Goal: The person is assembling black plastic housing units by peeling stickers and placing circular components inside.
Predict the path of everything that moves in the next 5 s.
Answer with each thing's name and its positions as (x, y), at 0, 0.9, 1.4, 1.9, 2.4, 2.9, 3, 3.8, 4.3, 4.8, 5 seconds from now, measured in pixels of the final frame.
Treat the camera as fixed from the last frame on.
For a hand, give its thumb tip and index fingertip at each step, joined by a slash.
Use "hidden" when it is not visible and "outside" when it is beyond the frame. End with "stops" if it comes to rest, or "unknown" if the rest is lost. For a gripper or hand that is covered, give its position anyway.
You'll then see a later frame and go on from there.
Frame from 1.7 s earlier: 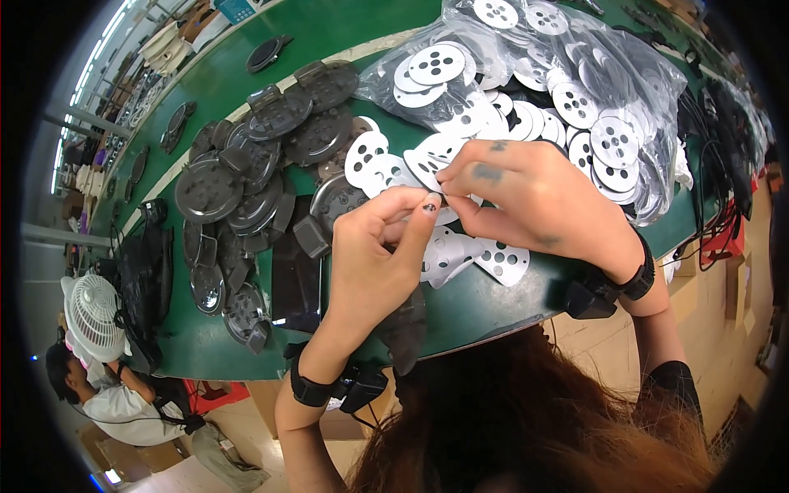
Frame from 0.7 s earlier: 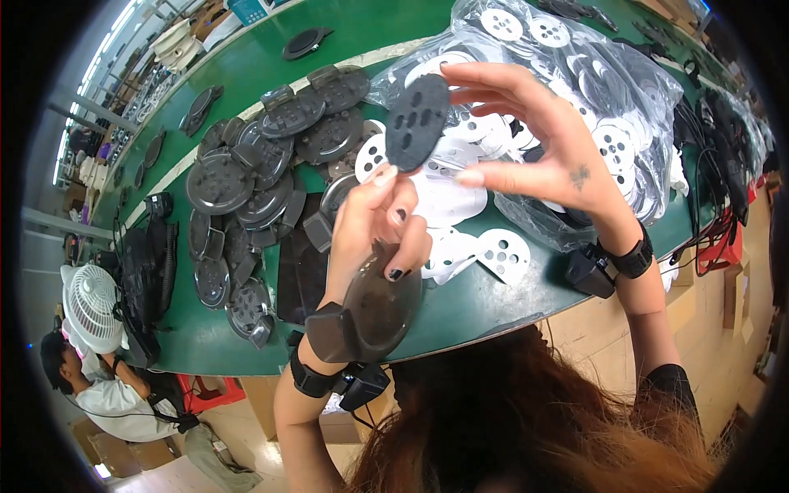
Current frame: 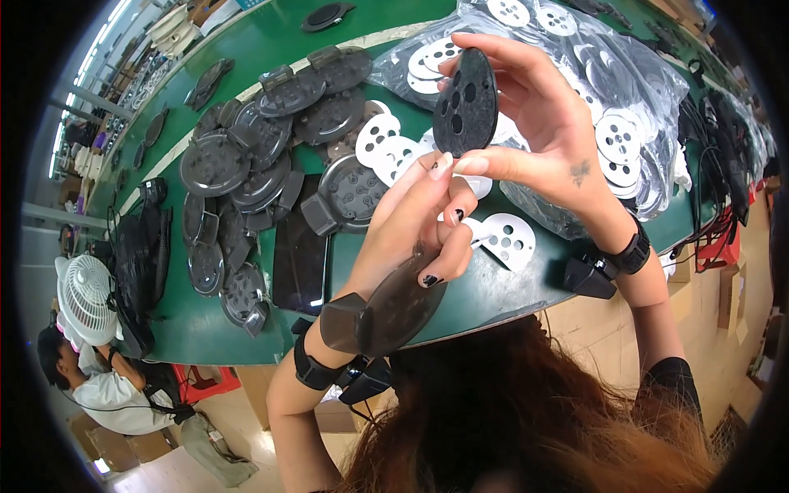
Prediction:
translucent dark plastic housing: (399, 303) (378, 279) (358, 242) (446, 241) (425, 220) (435, 228) (437, 230) (454, 241) (453, 241) (447, 234) (445, 230)
black round adhesive pad: (466, 104) (481, 147) (430, 271) (464, 140) (480, 158) (466, 187) (470, 192) (475, 205) (470, 203) (455, 200) (453, 218)
left hand: (429, 163)/(461, 175) (368, 141)/(392, 156) (326, 151)/(350, 154) (366, 141)/(480, 151) (355, 141)/(450, 131) (377, 143)/(484, 160) (378, 143)/(489, 162) (391, 146)/(496, 170) (392, 151)/(493, 169) (386, 151)/(488, 165) (374, 150)/(478, 151)
right hand: (465, 172)/(462, 42) (506, 129)/(464, 107) (437, 246)/(412, 245) (488, 122)/(456, 136) (491, 151)/(453, 122) (486, 180)/(468, 156) (485, 181)/(471, 160) (486, 182)/(475, 175) (481, 182)/(470, 172) (483, 204)/(462, 171) (476, 262)/(439, 181)

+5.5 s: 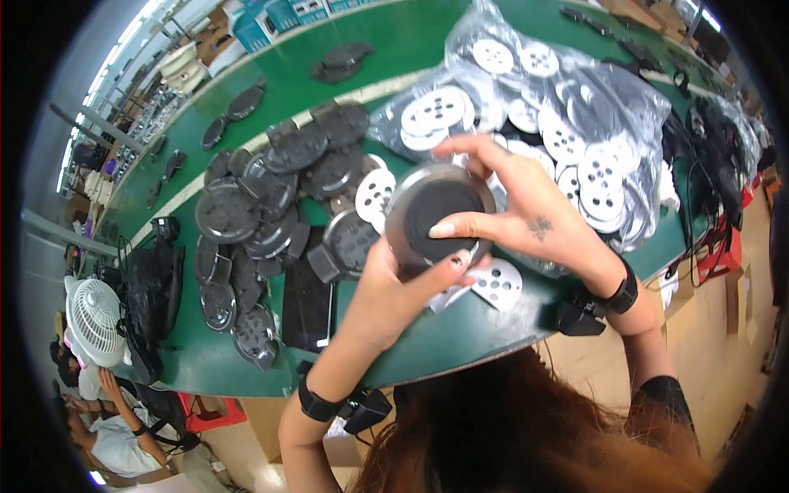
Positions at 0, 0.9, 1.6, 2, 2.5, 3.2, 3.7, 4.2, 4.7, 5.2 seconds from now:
translucent dark plastic housing: (440, 218) (402, 32) (435, 32) (435, 32) (435, 32) hidden hidden hidden hidden hidden
black round adhesive pad: (444, 218) (401, 31) (435, 31) (435, 31) (435, 31) hidden hidden hidden hidden hidden
translucent dark plastic housing: hidden (363, 38) (359, 23) (296, 89) (381, 179) (410, 210) (421, 247) (378, 292) (404, 312) (419, 314)
black round adhesive pad: hidden hidden hidden hidden hidden (520, 152) (485, 193) (463, 181) (428, 206) (438, 213)
left hand: (464, 257)/(459, 214) (428, 243)/(443, 217) (419, 236)/(433, 225) (301, 196)/(341, 162) (344, 192)/(335, 179) (368, 204)/(378, 174) (380, 236)/(389, 196) (353, 224)/(430, 215) (414, 229)/(431, 225) (433, 245)/(421, 256)
right hand: (444, 229)/(447, 157) (403, 63)/(396, 62) (365, 32)/(373, 21) (408, 116)/(367, 77) (520, 183)/(523, 167) (520, 148)/(526, 141) (490, 157)/(470, 160) (485, 176)/(474, 161) (469, 247)/(457, 227) (469, 248)/(459, 225)

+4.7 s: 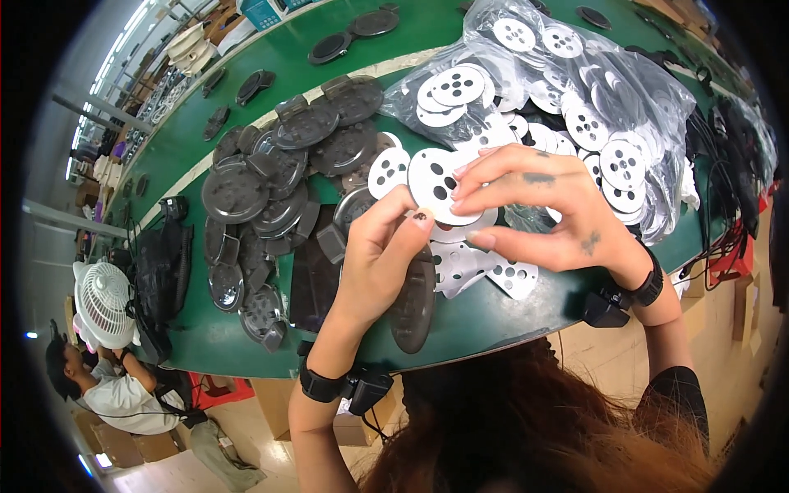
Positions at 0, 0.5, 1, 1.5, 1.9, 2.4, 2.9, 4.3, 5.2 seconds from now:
translucent dark plastic housing: (413, 299) (429, 301) (445, 287) (436, 308) (418, 321) (418, 337) (419, 345) (382, 277) (394, 263)
black round adhesive pad: (443, 187) (453, 195) (442, 193) (440, 205) (446, 201) (487, 212) (509, 251) (466, 256) (481, 227)
white perforated backing paper: (443, 185) (453, 193) (442, 190) (442, 195) (513, 122) hidden hidden hidden hidden
left hand: (427, 212)/(445, 206) (447, 228)/(434, 239) (450, 224)/(434, 235) (431, 234)/(420, 244) (408, 238)/(406, 251) (428, 254)/(440, 241) (442, 275)/(448, 265) (341, 203)/(368, 204) (313, 202)/(359, 185)
right hand: (485, 232)/(473, 211) (485, 234)/(475, 208) (478, 243)/(481, 228) (477, 237)/(482, 221) (530, 109)/(522, 107) (520, 171)/(468, 162) (602, 269)/(449, 220) (487, 256)/(442, 211) (491, 199)/(472, 201)

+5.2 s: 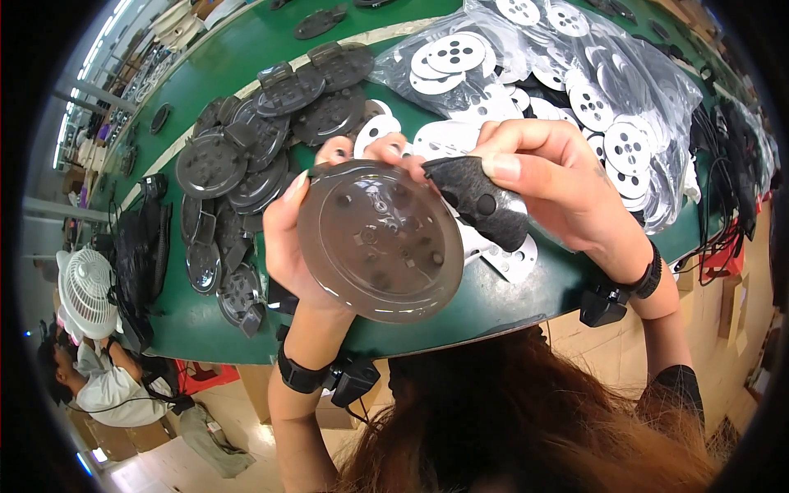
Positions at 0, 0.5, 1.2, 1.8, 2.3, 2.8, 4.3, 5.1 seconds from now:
translucent dark plastic housing: (380, 240) (430, 205) (442, 216) (449, 212) (449, 210) (446, 204) hidden hidden
black round adhesive pad: (481, 201) (499, 169) (491, 194) (481, 188) (477, 185) (464, 196) hidden hidden
translucent dark plastic housing: hidden hidden hidden hidden hidden hidden (357, 184) (371, 207)
left hand: (288, 171)/(341, 150) (374, 226)/(364, 90) (479, 327)/(366, 92) (483, 299)/(400, 95) (483, 300)/(401, 95) (472, 289)/(395, 104) (363, 187)/(345, 138) (304, 164)/(353, 124)
right hand: (493, 170)/(471, 172) (531, 138)/(483, 137) (501, 167)/(502, 175) (504, 169)/(496, 168) (500, 173)/(492, 165) (460, 253)/(439, 113) (554, 107)/(561, 108) (529, 127)/(541, 109)

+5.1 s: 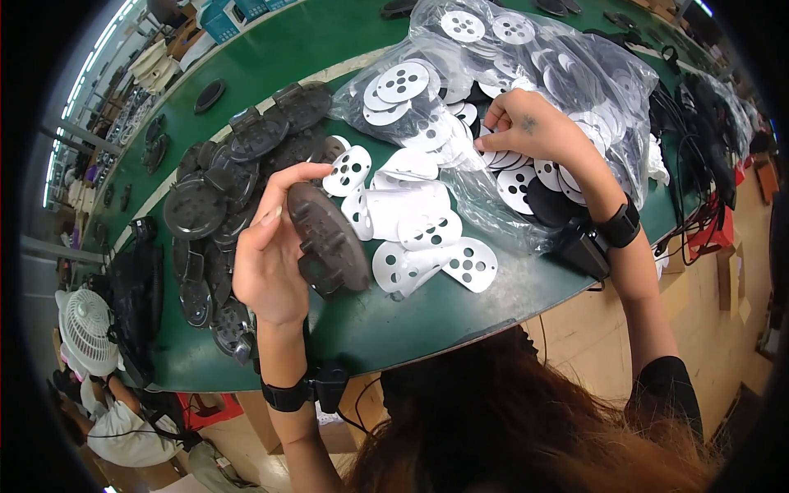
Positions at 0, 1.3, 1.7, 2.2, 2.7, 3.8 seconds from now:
translucent dark plastic housing: (328, 237) (379, 302) (391, 285) (390, 277) (390, 284) (394, 256)
black round pad with white backing: (497, 144) (376, 183) (391, 175) (388, 171) (390, 175) (358, 154)
left hand: (268, 206)/(310, 165) (359, 216)/(369, 242) (374, 194)/(409, 205) (367, 188)/(402, 198) (369, 193)/(402, 203) (356, 180)/(376, 203)
right hand: (481, 141)/(493, 122) (406, 172)/(372, 69) (431, 362)/(398, 258) (543, 322)/(550, 280) (579, 288)/(586, 261) unknown

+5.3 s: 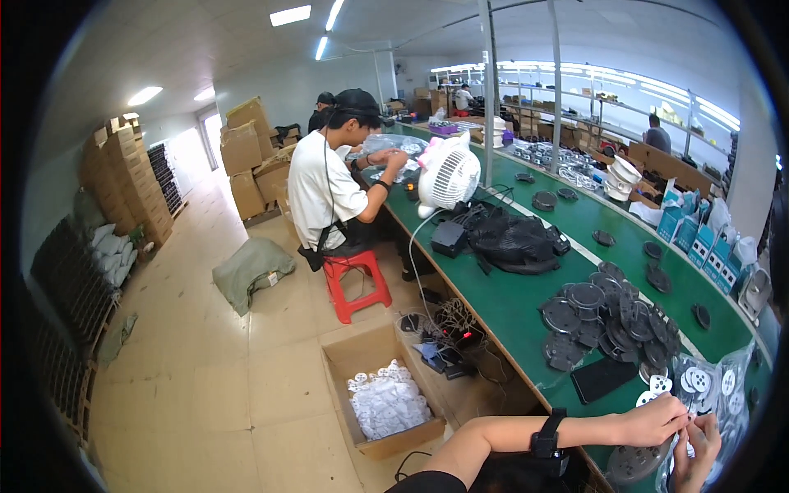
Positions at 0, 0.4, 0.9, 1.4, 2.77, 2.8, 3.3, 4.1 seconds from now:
translucent dark plastic housing: (636, 460) (643, 447) (644, 436) (643, 426) (648, 425) (648, 425) (646, 428) (642, 429)
black round pad with white backing: (684, 431) (688, 414) (684, 406) (679, 398) (671, 399) stops
left hand: (683, 421)/(671, 428) (685, 404)/(672, 414) (686, 395)/(679, 404) (682, 396)/(671, 410) (671, 399)/(659, 410) (671, 400)/(659, 411) (668, 402)/(659, 411) (663, 406)/(655, 412)
right hand: (681, 438)/(687, 421) (686, 418)/(688, 410) (689, 408)/(692, 400) (682, 409)/(682, 405) (669, 420)/(673, 411) stops

